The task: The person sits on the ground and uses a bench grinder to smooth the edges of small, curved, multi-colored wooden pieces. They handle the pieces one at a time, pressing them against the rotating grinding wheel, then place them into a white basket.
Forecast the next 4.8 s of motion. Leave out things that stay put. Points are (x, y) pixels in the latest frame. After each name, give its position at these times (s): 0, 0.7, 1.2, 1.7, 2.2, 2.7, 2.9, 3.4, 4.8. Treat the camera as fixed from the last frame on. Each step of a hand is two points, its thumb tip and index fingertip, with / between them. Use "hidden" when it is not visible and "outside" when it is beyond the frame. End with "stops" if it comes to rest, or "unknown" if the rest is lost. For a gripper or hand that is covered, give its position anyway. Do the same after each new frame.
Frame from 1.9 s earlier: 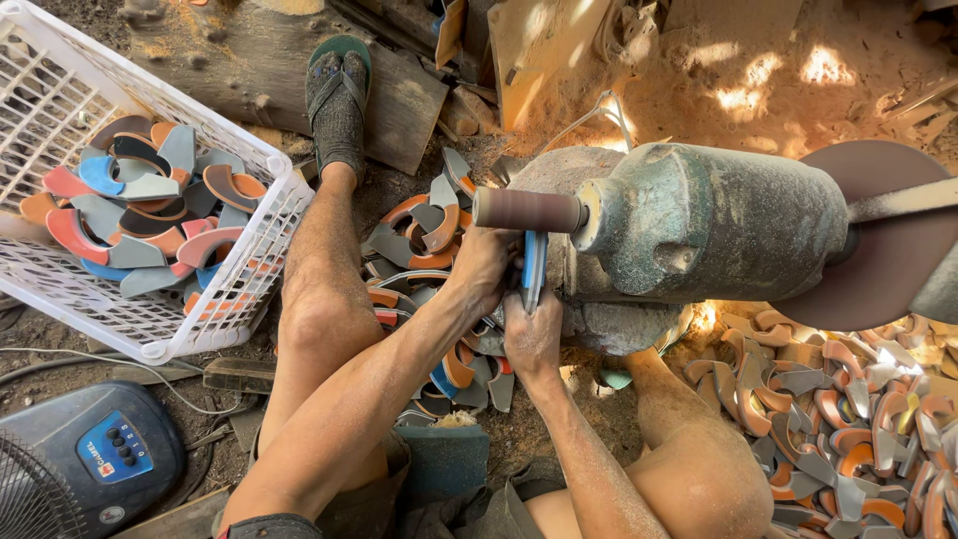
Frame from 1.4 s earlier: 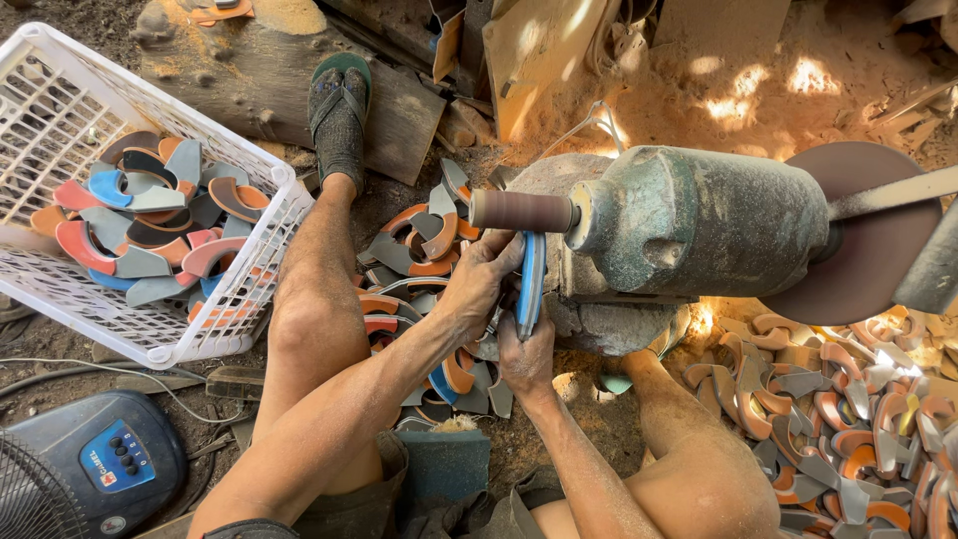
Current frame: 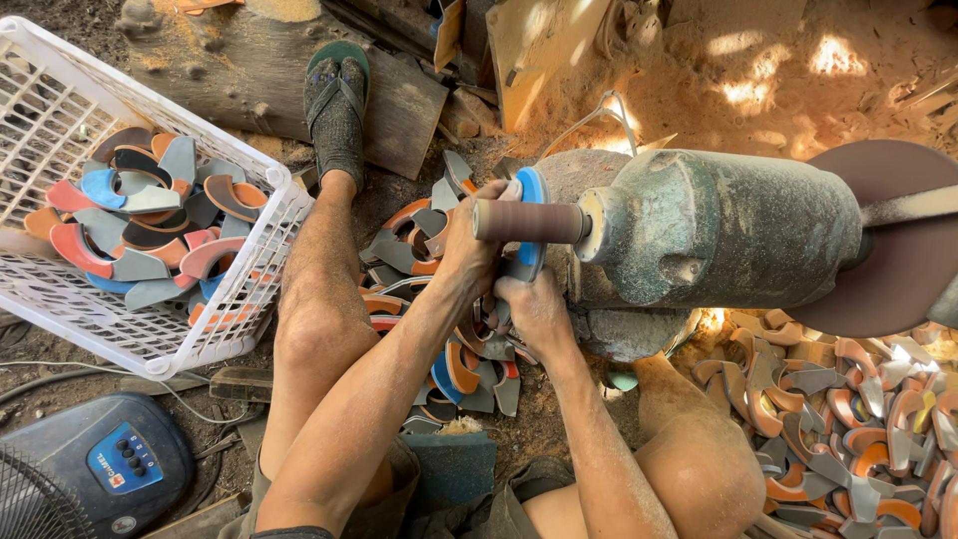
blue and grey curved wooden piece: (530, 232) (526, 227) (524, 301) (519, 307) (517, 291) (519, 239) (520, 217) (519, 280) (545, 292)
left hand: (517, 190)/(527, 191) (510, 191)/(523, 194) (519, 267)/(530, 253) (516, 271)/(520, 268) (506, 245)/(519, 237) (502, 173)/(509, 180) (503, 161)/(512, 167) (503, 224)/(518, 218) (524, 249)/(548, 244)
right hand: (501, 283)/(494, 298) (498, 282)/(490, 294) (469, 329)/(468, 319) (441, 330)/(438, 306) (458, 320)/(448, 323) (483, 266)/(478, 265) (484, 253)/(479, 257) (464, 307)/(458, 315) (574, 306)/(565, 312)

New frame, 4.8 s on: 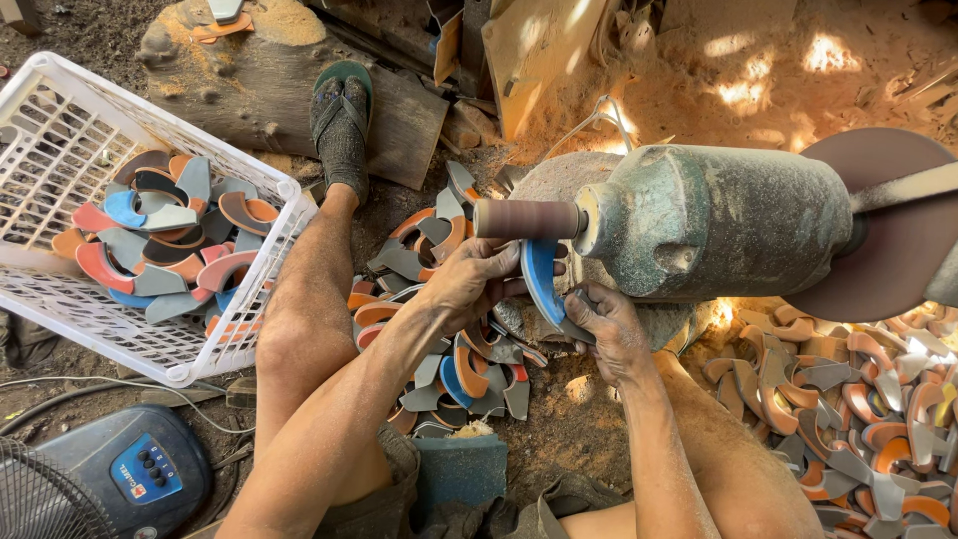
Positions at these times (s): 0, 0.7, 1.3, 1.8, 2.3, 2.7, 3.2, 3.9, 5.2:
blue and grey curved wooden piece: (542, 287) (537, 222) (540, 270) (537, 314) (536, 262) (537, 213) (530, 277) (534, 308) (524, 299)
left hand: (518, 244)/(542, 240) (517, 151)/(548, 169) (527, 213)/(547, 217) (516, 275)/(541, 256) (517, 207)/(527, 211) (521, 159)/(523, 167) (519, 233)/(531, 225) (521, 288)/(541, 259) (518, 235)/(527, 245)
right hand: (572, 300)/(564, 307) (554, 243)/(540, 250) (565, 276)/(553, 286) (570, 326)/(555, 328) (549, 279)/(530, 294) (544, 245)/(534, 246) (546, 285)/(526, 294) (552, 326)/(516, 317) (540, 251)/(520, 272)

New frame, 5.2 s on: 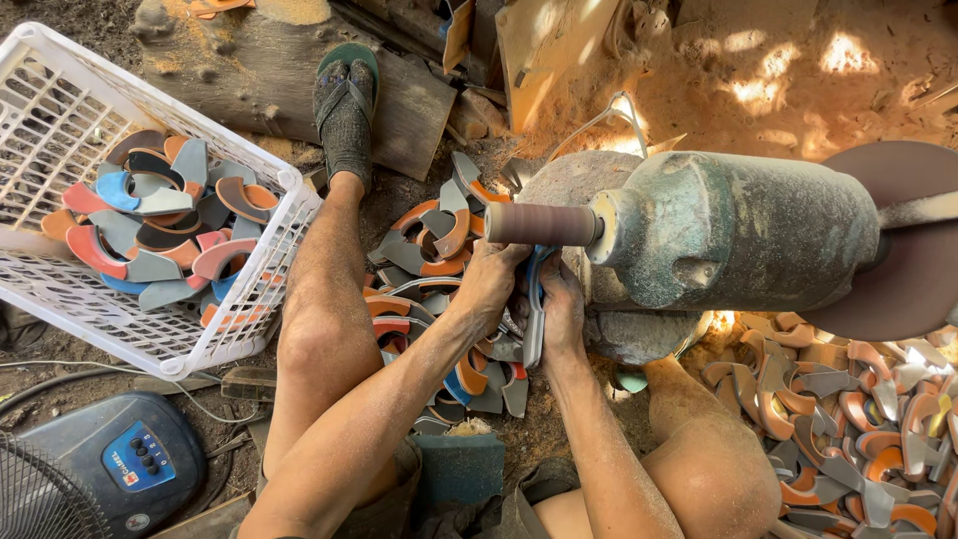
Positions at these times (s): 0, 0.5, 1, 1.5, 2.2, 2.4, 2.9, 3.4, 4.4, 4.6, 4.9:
blue and grey curved wooden piece: (534, 304) (535, 300) (540, 318) (532, 237) (559, 199) (560, 196) (554, 206) (547, 242) (549, 277) (548, 292) (552, 285)
left hand: (531, 238)/(539, 248) (532, 229)/(536, 241) (535, 266)/(550, 256) (519, 230)/(530, 229) (541, 206)/(548, 183) (546, 206)/(552, 182) (539, 232)/(549, 233) (540, 215)/(553, 215) (531, 248)/(548, 243) (535, 267)/(550, 263) (532, 266)/(549, 255)
right hand: (554, 256)/(531, 276) (555, 250)/(527, 269) (554, 291)/(531, 301) (509, 297)/(515, 308) (523, 243)/(519, 246) (523, 238)/(521, 245) (529, 277)/(527, 289) (533, 281)/(542, 297) (541, 313)/(558, 317) (544, 328)/(559, 334) (546, 321)/(564, 326)

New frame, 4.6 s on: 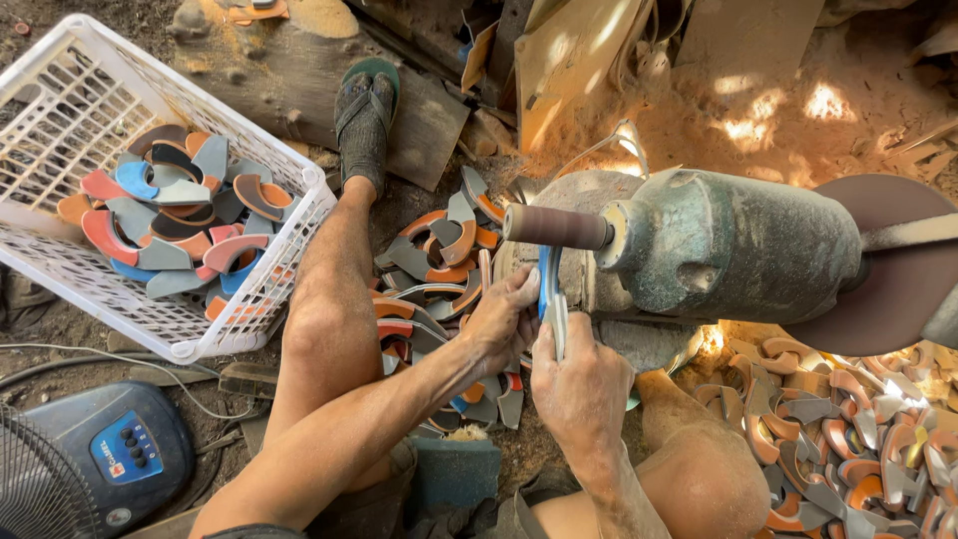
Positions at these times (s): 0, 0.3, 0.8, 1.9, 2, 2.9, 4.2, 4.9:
blue and grey curved wooden piece: (551, 292) (554, 286) (557, 275) (554, 256) (553, 250) (555, 264) (545, 290) (545, 301)
left hand: (539, 269)/(553, 267) (536, 269)/(551, 260) (540, 263)/(553, 254) (535, 242)/(547, 240) (540, 234)/(548, 229) (535, 240)/(550, 242) (522, 264)/(531, 264) (518, 278)/(529, 278)
right hand: (547, 323)/(560, 330) (549, 316)/(565, 322) (552, 310)/(567, 315) (555, 282)/(558, 289) (551, 277)/(555, 277) (561, 293)/(552, 301) (569, 316)/(559, 303) (572, 325)/(558, 316)

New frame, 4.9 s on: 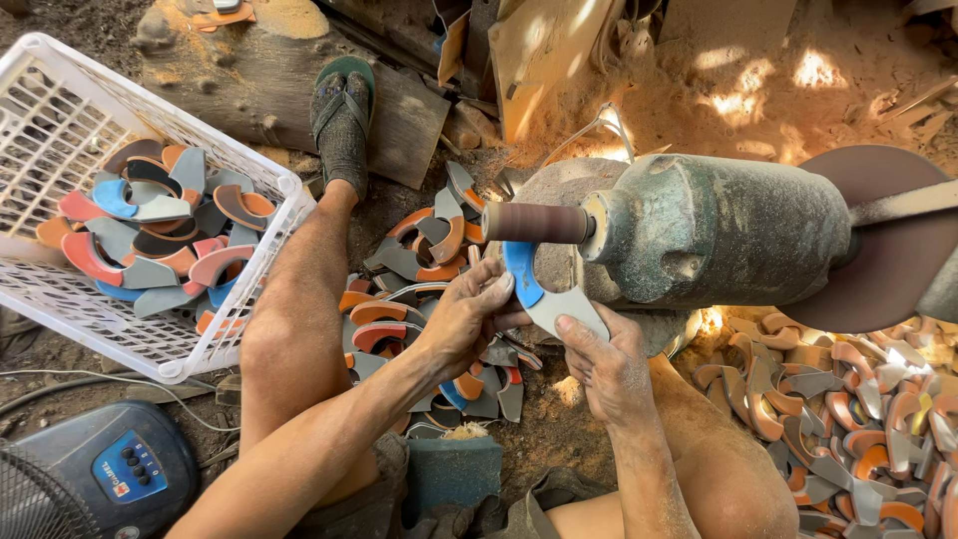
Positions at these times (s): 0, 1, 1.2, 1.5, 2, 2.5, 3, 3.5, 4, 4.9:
blue and grey curved wooden piece: (536, 298) (539, 274) (539, 289) (530, 306) (521, 254) (525, 232) (531, 272) (527, 243) (531, 240) (537, 278)
left hand: (507, 276)/(519, 274) (514, 254)/(525, 247) (514, 267)/(522, 267) (499, 273)/(518, 281) (505, 168)/(528, 190) (505, 142)/(529, 153) (517, 183)/(540, 204) (499, 155)/(518, 161) (501, 148)/(522, 155) (522, 188)/(550, 206)
right hand: (565, 322)/(551, 312) (561, 305)/(552, 291) (568, 315)/(554, 303) (554, 330)/(548, 329) (542, 288)/(512, 279) (548, 260)/(520, 251) (531, 297)/(514, 283) (548, 265)/(529, 249) (552, 258)/(531, 245) (538, 301)/(522, 289)

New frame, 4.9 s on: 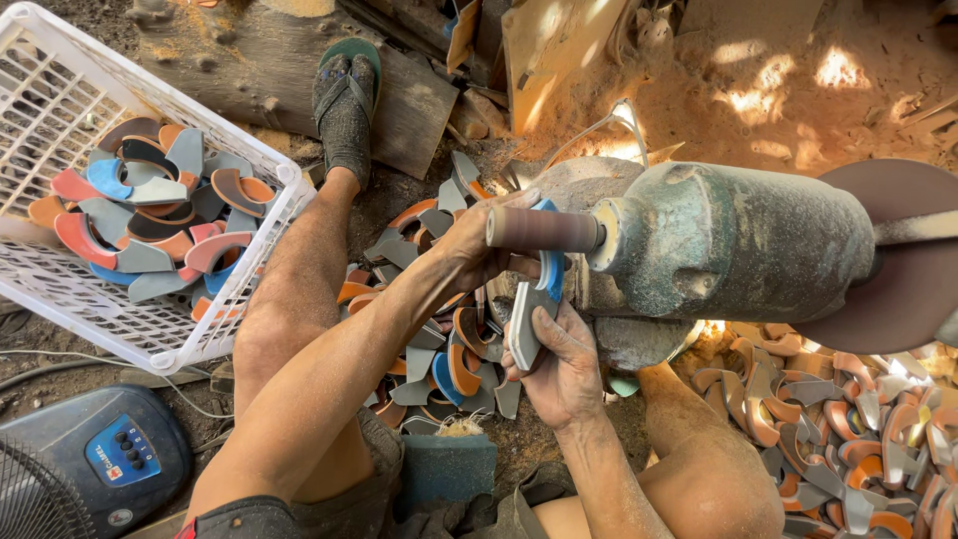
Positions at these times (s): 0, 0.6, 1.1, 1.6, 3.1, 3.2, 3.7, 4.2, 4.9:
blue and grey curved wooden piece: (545, 287) (540, 244) (535, 274) (535, 290) (539, 297) (538, 307) (525, 331) (521, 311) (507, 283)
left hand: (533, 193)/(561, 212) (511, 147)/(531, 148) (531, 177)/(551, 189) (538, 205)/(560, 215) (551, 237)/(570, 241) (547, 235)/(567, 246) (526, 251)/(547, 272) (518, 245)/(535, 250) (503, 226)/(515, 212)
right hand: (546, 312)/(528, 298) (565, 263)/(544, 253) (531, 294)/(521, 274) (530, 312)/(518, 291) (535, 318)/(521, 298) (532, 329)/(520, 305) (533, 335)/(516, 341) (537, 274)/(515, 302) (491, 314)/(498, 324)

